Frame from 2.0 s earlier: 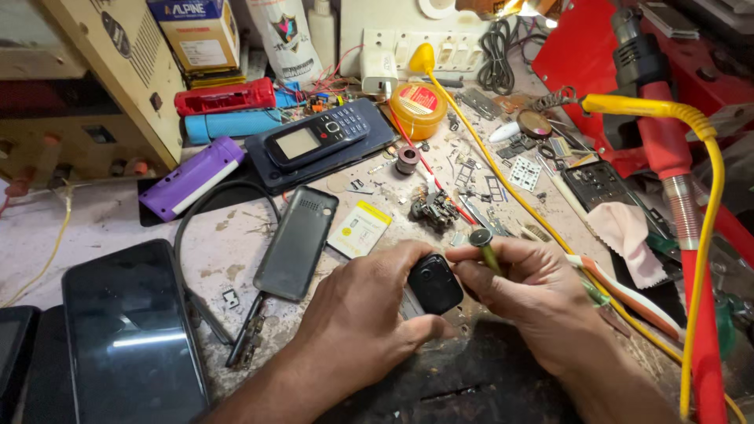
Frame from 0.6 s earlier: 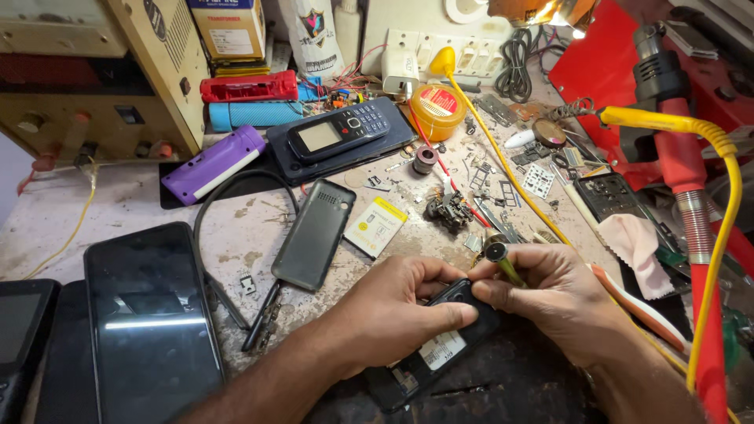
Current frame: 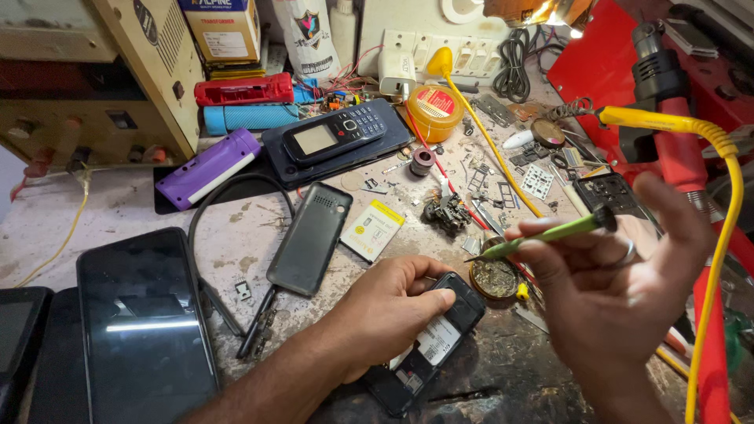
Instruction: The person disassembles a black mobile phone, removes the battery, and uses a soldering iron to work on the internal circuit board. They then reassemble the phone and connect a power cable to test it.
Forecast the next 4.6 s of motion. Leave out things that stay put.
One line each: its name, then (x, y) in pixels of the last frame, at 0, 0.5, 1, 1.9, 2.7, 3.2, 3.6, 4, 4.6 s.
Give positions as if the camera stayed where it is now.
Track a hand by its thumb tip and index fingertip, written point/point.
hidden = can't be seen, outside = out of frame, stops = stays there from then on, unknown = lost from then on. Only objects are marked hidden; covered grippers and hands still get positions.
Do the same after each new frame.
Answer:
black phone with open back: (429, 344) (429, 345) (428, 345) (430, 345) (427, 344) (428, 346) (430, 349) (415, 313) (414, 289)
green precision screwdriver: (544, 234) (517, 258) (510, 263) (512, 257) (481, 256) (495, 255) (499, 256) (543, 250) (486, 305)
left hand: (448, 298)/(458, 290) (452, 298)/(464, 296) (453, 298)/(467, 296) (452, 298)/(463, 293) (453, 300)/(462, 292) (452, 301)/(462, 298) (454, 303)/(463, 296) (416, 257)/(414, 252) (406, 263)/(397, 221)
right hand: (534, 250)/(628, 201) (507, 275)/(581, 246) (480, 274)/(563, 255) (470, 273)/(557, 235) (468, 283)/(521, 246) (478, 276)/(539, 238) (471, 279)/(540, 238) (530, 272)/(534, 255) (479, 314)/(485, 309)

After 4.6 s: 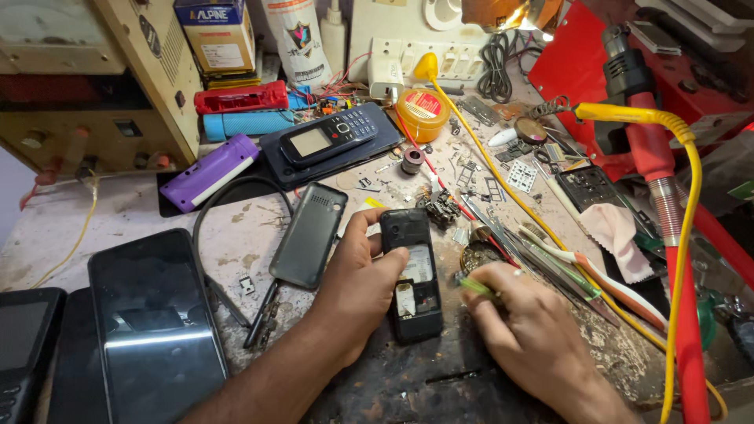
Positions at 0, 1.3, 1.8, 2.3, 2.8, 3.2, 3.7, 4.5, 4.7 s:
black phone with open back: (412, 276) (436, 333) (435, 333) (428, 339) stops
green precision screwdriver: (479, 289) (504, 267) (478, 257) (468, 258) (494, 238) (517, 223) (504, 233) (497, 243) (497, 239)
left hand: (405, 251)/(395, 214) (464, 301)/(467, 277) (459, 300)/(460, 278) (450, 296)/(456, 270) (448, 287)/(455, 266) (448, 285)/(449, 266) (445, 286)/(447, 269) (444, 288)/(443, 275) (444, 286)/(444, 275)
right hand: (473, 297)/(478, 293) (479, 283)/(476, 272) (466, 274)/(470, 265) (453, 278)/(463, 258) (476, 257)/(468, 253) (510, 236)/(584, 176) (487, 246)/(554, 209) (494, 258)/(548, 225) (487, 257)/(546, 219)

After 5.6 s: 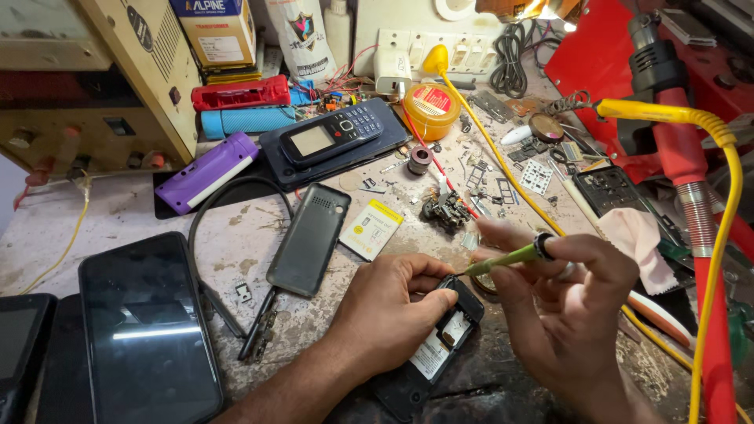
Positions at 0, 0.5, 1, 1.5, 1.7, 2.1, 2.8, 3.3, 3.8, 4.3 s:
black phone with open back: (431, 347) (433, 350) (435, 353) (435, 354) (434, 355) (436, 356) (440, 361) (429, 317) (428, 309) (422, 304)
green precision screwdriver: (507, 259) (501, 246) (499, 253) (500, 248) (498, 251) (490, 250) (499, 248) (598, 235) (608, 232) (616, 225)
left hand: (453, 296)/(452, 281) (451, 295)/(449, 280) (450, 294)/(448, 276) (449, 295)/(446, 277) (450, 294)/(448, 278) (453, 297)/(446, 279) (450, 298)/(449, 279) (419, 258)/(420, 221) (421, 257)/(422, 231) (427, 264)/(416, 218)
right hand: (495, 283)/(552, 248) (492, 273)/(549, 229) (481, 273)/(537, 235) (484, 268)/(539, 228) (477, 277)/(536, 236) (470, 274)/(525, 229) (459, 267)/(537, 223) (570, 252)/(578, 238) (599, 243)/(604, 229) (597, 239)/(609, 220)

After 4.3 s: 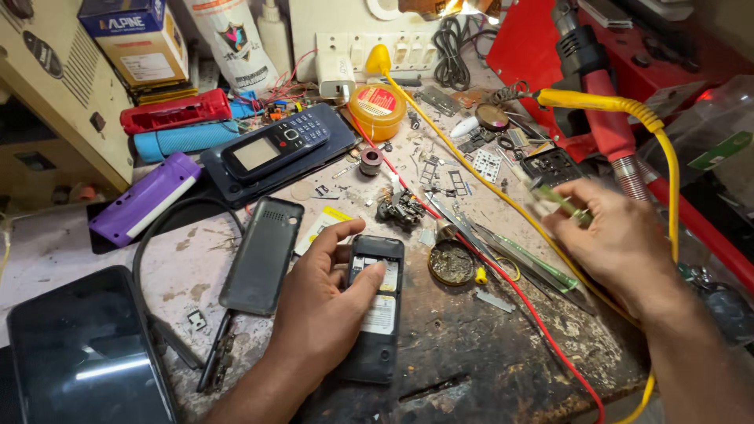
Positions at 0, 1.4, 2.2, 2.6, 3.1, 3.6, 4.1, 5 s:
black phone with open back: (371, 310) (376, 293) (374, 285) (388, 301) (399, 319) stops
green precision screwdriver: (565, 205) (452, 174) (487, 162) (505, 152) (496, 161) (479, 166) (457, 171) (441, 177)
magnet clump of screws and metal bits: (399, 210) (399, 210) (399, 210) (399, 210) (399, 210) (405, 192) (400, 204) (404, 198)
left hand: (382, 266)/(369, 221) (368, 260)/(362, 219) (376, 266)/(360, 210) (392, 282)/(376, 231) (415, 261)/(411, 223) (404, 191)/(404, 188) (396, 194)/(387, 186) (395, 198)/(403, 185)
right hand: (549, 221)/(559, 201) (431, 183)/(432, 180) (467, 169)/(472, 173) (484, 158)/(488, 157) (479, 165)/(482, 161) (461, 171)/(460, 164) (443, 180)/(441, 183) (424, 195)/(420, 189)

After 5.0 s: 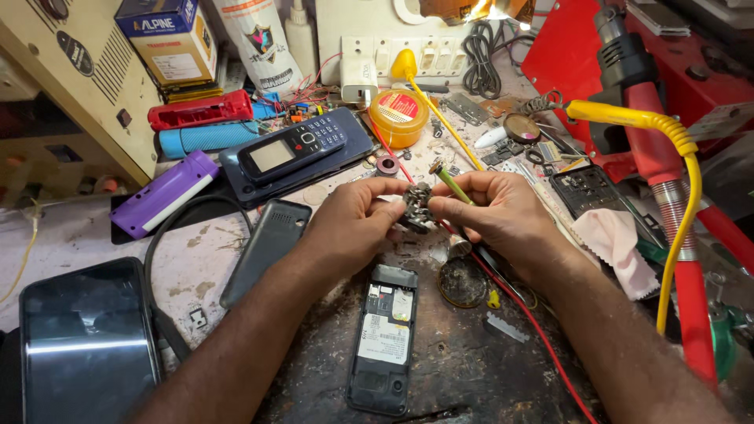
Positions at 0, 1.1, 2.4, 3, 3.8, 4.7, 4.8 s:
magnet clump of screws and metal bits: (417, 207) (418, 210) (415, 191) (416, 192) (418, 192) (420, 201) (420, 202)
left hand: (405, 207)/(416, 194) (408, 197)/(415, 201) (422, 208)/(416, 184) (412, 216)/(417, 169) (413, 194)/(407, 195) (409, 187)/(406, 213) (408, 183)/(411, 209)
right hand: (435, 207)/(433, 199) (442, 203)/(430, 197) (434, 208)/(424, 181) (439, 200)/(423, 186) (438, 195)/(428, 185) (440, 194)/(432, 192) (442, 193)/(433, 193)

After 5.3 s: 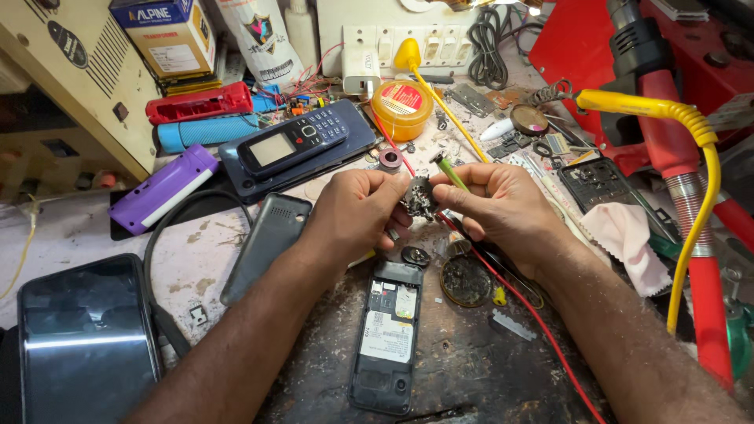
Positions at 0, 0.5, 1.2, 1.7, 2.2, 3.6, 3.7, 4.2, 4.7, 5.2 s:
green precision screwdriver: (455, 178) (454, 183) (442, 181) (443, 178) (548, 157) (547, 167) (573, 157) (574, 223) (584, 216) (575, 224)
left hand: (406, 177)/(415, 205) (408, 172)/(413, 206) (404, 161)/(410, 202) (405, 164)/(413, 204) (413, 188)/(401, 179) (406, 192)/(393, 173) stops
right hand: (440, 192)/(429, 189) (430, 211)/(431, 189) (432, 197)/(422, 195) (437, 193)/(427, 196) (520, 164)/(526, 151) (540, 194)/(518, 173) (549, 186)/(530, 170) (560, 232)/(563, 221) (581, 225)/(585, 224) (568, 230)/(582, 231)

